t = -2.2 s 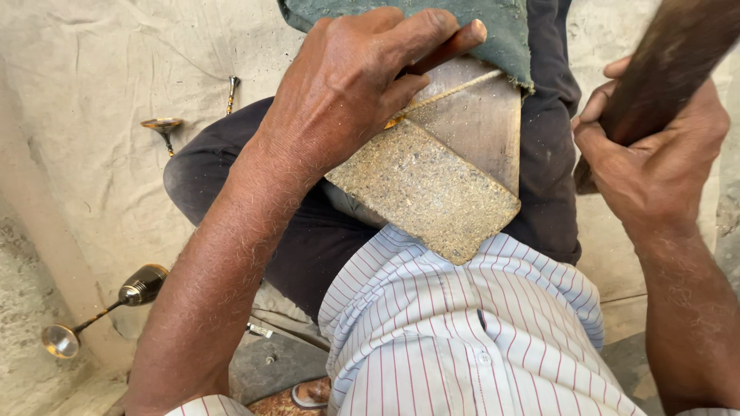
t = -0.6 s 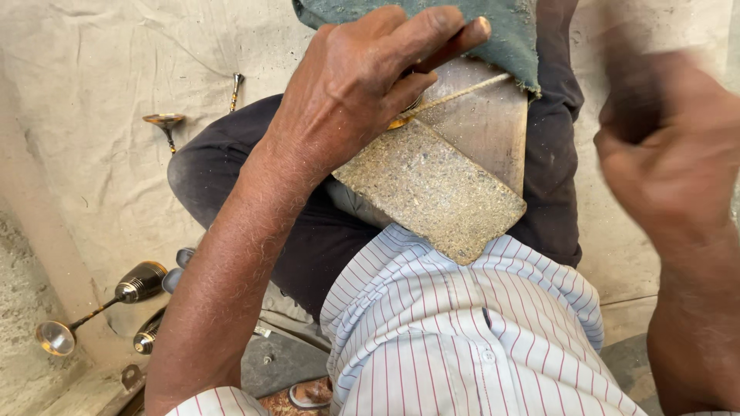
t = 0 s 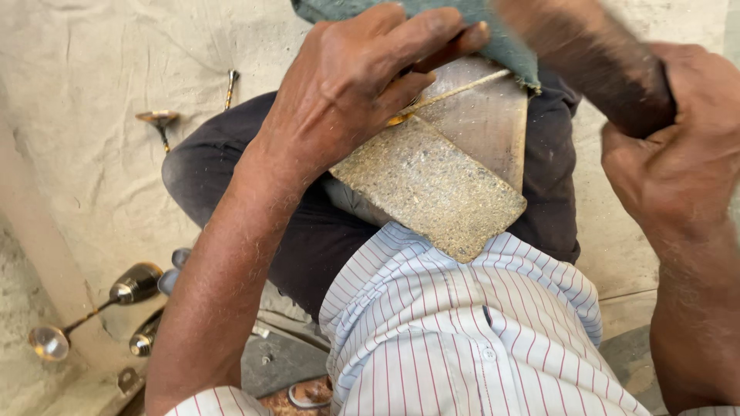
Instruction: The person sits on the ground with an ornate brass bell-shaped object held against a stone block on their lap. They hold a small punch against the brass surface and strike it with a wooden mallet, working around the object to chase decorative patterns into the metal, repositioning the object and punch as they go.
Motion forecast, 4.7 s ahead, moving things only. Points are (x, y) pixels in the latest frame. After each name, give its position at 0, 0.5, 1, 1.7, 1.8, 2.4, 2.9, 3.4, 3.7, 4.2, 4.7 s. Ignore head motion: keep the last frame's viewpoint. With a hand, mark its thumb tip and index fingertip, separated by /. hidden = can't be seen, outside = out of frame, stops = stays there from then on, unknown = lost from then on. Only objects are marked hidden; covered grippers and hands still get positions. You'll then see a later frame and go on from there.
wooden stick mallet: (595, 60) (680, 211) (626, 108) (631, 123) (598, 114) (567, 122) (588, 137) (708, 133) (648, 112) (580, 108) (712, 60)
small metal punch: (442, 55) (238, 106) (240, 169) (221, 159) (227, 155) (258, 114) (351, 66) (382, 82) (399, 82) (399, 90) (397, 84)
left hand: (417, 77)/(441, 33) (276, 120)/(228, 83) (248, 169)/(230, 160) (241, 141)/(218, 136) (244, 137)/(221, 132) (279, 110)/(271, 94) (373, 94)/(365, 47) (394, 107)/(388, 54) (404, 108)/(399, 53) (405, 112)/(398, 59) (403, 103)/(396, 59)
right hand: (621, 116)/(638, 74) (595, 187)/(626, 183) (571, 137)/(574, 133) (560, 144)/(574, 130) (534, 145)/(553, 129) (513, 139)/(535, 125) (534, 192)/(553, 176) (581, 201)/(599, 199) (628, 174)/(654, 118) (657, 145)/(652, 80) (644, 139)/(649, 83)

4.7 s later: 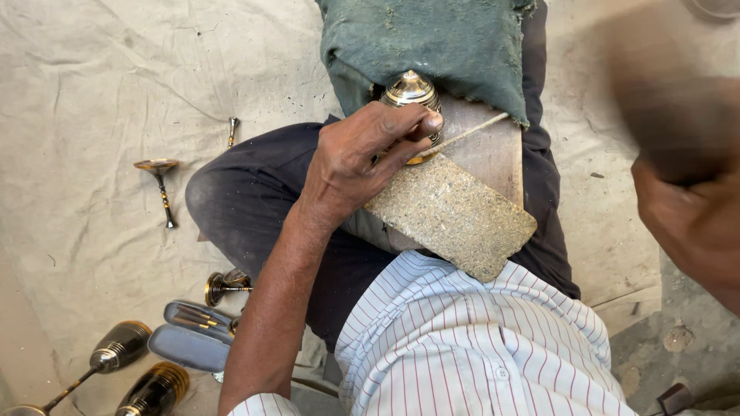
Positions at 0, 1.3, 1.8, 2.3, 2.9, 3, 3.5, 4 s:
wooden stick mallet: (671, 104) (687, 78) (697, 66) (582, 107) (562, 118) (598, 102) (581, 111) (553, 114)
small metal punch: (424, 127) (425, 122) (421, 124) (421, 129) (429, 126) (413, 117) (415, 112) (415, 123)
left hand: (426, 143)/(427, 107) (426, 142)/(426, 103) (426, 141)/(423, 105) (425, 144)/(425, 111) (426, 139)/(429, 102) (422, 134)/(415, 93) (427, 135)/(415, 94) (426, 136)/(420, 96)
right hand: (628, 164)/(625, 121) (637, 150)/(631, 106) (652, 139)/(647, 103) (652, 143)/(651, 119) (638, 157)/(646, 117) (624, 155)/(642, 124) (635, 146)/(644, 105) (636, 139)/(632, 107)

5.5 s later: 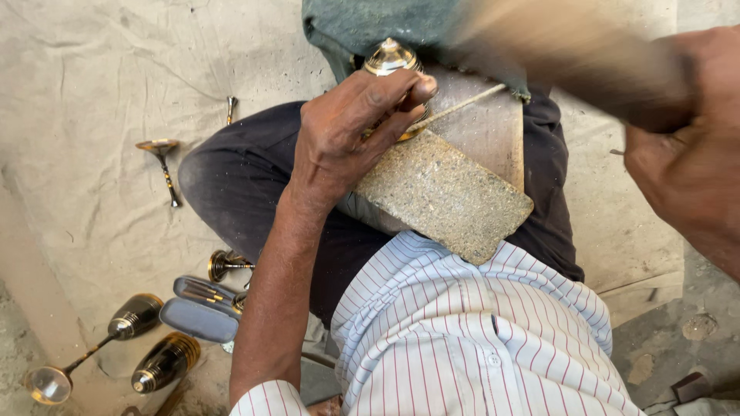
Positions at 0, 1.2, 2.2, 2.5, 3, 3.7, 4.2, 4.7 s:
wooden stick mallet: (590, 64) (698, 83) (547, 47) (537, 34) (537, 55) (540, 51) (542, 39) (562, 42)
small metal punch: (413, 96) (426, 99) (379, 92) (383, 86) (382, 87) (385, 84) (386, 82) (390, 88)
left hand: (419, 111)/(415, 71) (423, 117)/(435, 76) (404, 97)/(376, 70) (404, 97)/(381, 68) (403, 96)/(380, 61) (406, 95)/(385, 57) (403, 94)/(387, 63) (409, 92)/(395, 68)
right hand: (626, 105)/(645, 72) (639, 122)/(641, 95) (645, 70)/(641, 23) (650, 75)/outside (647, 67)/(641, 20) (644, 81)/(639, 12) (632, 65)/(622, 27) (633, 82)/(633, 56)

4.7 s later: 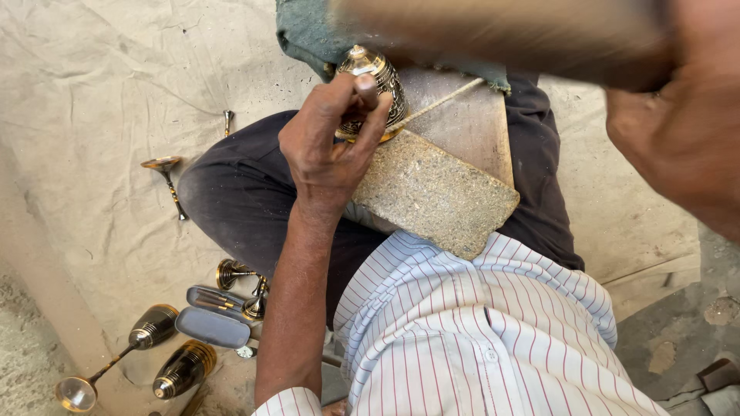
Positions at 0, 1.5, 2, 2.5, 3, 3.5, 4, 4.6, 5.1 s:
wooden stick mallet: (532, 32) (488, 20) (477, 11) (469, 11) (487, 1) outside (494, 12) outside (626, 112)
small metal punch: (367, 92) (347, 90) (346, 80) (349, 76) (350, 74) (354, 73) (356, 74) (358, 74) (410, 74)
left hand: (387, 95)/(368, 73) (372, 88)/(343, 69) (373, 88)/(335, 52) (374, 88)/(339, 52) (376, 85)/(343, 50) (377, 86)/(348, 52) (381, 86)/(353, 58) (383, 86)/(364, 60) (412, 101)/(415, 51)
right hand: (606, 66)/(603, 40) (606, 36)/outside (606, 24)/outside (606, 32)/(599, 7) (577, 40)/(589, 20) (624, 42)/(619, 14) (589, 36)/(593, 22) (632, 44)/(644, 15) (555, 168)/(581, 125)

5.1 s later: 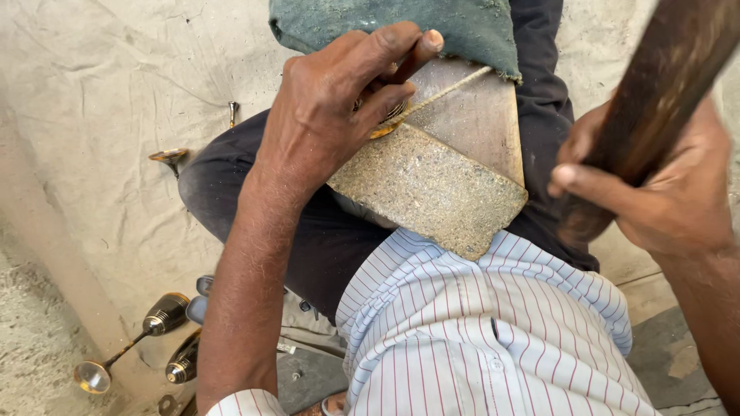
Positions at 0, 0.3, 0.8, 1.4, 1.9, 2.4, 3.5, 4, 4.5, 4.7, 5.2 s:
wooden stick mallet: (650, 104) (650, 91) (635, 97) (638, 136) (541, 145) (590, 182) (543, 149) stops
small metal punch: (409, 64) (420, 59) (420, 67) (423, 85) (435, 101) (433, 97) (354, 172) (338, 177) (333, 165) (336, 143) (325, 164)
ornate brass bell-shaped cup: (379, 106) (379, 106) (379, 106) (379, 106) (379, 106) (379, 106) (356, 77) (384, 79) (366, 88) (369, 85) (358, 93)
thin pale cord: (431, 98) (431, 98) (431, 98) (431, 98) (431, 98) (431, 98) (407, 117) (415, 129) (412, 127) stops
left hand: (413, 92)/(413, 38) (403, 93)/(419, 40) (413, 90)/(423, 45) (411, 104)/(419, 72) (410, 111)/(440, 83) (420, 108)/(435, 81) (392, 143)/(347, 112) (390, 152)/(346, 111) (383, 148)/(333, 112) (366, 126)/(327, 77) (379, 144)/(328, 96)
right hand: (568, 166)/(599, 118) (576, 161)/(613, 126) (575, 148)/(606, 126) (574, 192)/(607, 151) (557, 224)/(583, 205) (545, 201)/(571, 184) (445, 106)/(410, 101) (458, 111)/(434, 92) (441, 100)/(416, 96) (457, 109)/(435, 112) (427, 138)/(407, 93)

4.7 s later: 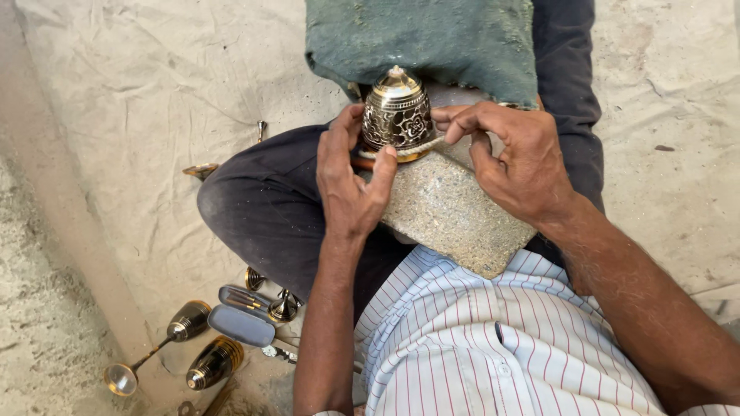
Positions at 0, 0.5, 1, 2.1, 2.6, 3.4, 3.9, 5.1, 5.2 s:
wooden stick mallet: (561, 174) (561, 174) (561, 174) (561, 174) (561, 174) (582, 186) (659, 105) (630, 79) (626, 78)
small metal punch: (361, 163) (350, 182) (346, 170) (344, 189) (312, 172) (429, 70) (451, 80) (453, 72) (453, 69)
ornate brass bell-shaped cup: (398, 113) (389, 120) (395, 118) (389, 113) (413, 122) stops
thin pale cord: (430, 144) (435, 145) (424, 177) (381, 153) (447, 136) stops
left hand: (390, 148)/(355, 102) (401, 164)/(355, 120) (391, 163)/(359, 115) (377, 161)/(364, 141) (324, 166)/(326, 142) (428, 104)/(437, 38) (437, 111)/(466, 53) (441, 102)/(462, 45) (435, 96)/(460, 43)
right hand: (477, 133)/(456, 135) (447, 159)/(430, 118) (422, 192)/(428, 179) (385, 146)/(415, 74) (545, 136)/(545, 96) (554, 229)/(559, 187) (578, 189)/(599, 172) (597, 138)/(608, 101) (603, 142)/(613, 103)

